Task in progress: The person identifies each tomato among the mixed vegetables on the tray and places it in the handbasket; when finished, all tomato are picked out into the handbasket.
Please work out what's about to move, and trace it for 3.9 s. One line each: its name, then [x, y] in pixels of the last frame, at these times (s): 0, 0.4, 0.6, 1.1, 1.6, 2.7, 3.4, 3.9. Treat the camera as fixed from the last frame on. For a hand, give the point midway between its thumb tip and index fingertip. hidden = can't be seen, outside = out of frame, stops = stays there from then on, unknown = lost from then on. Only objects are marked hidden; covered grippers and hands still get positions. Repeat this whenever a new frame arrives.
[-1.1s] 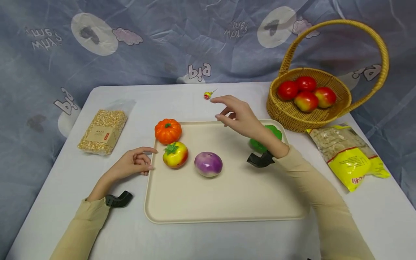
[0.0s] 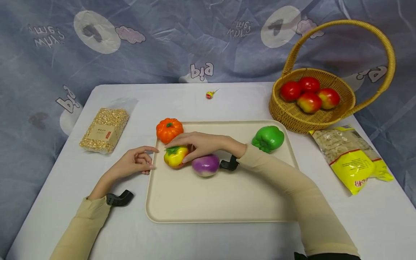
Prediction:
yellow-red tomato with green stem: [176, 156] [179, 153] [182, 145] [201, 132] [234, 112] [297, 97] [295, 103] [295, 103]
purple onion: [206, 165] [207, 165] [210, 165] [217, 175] stops
right hand: [179, 156] [181, 154] [185, 145] [206, 133] [240, 113] [301, 96] [298, 100] [298, 100]

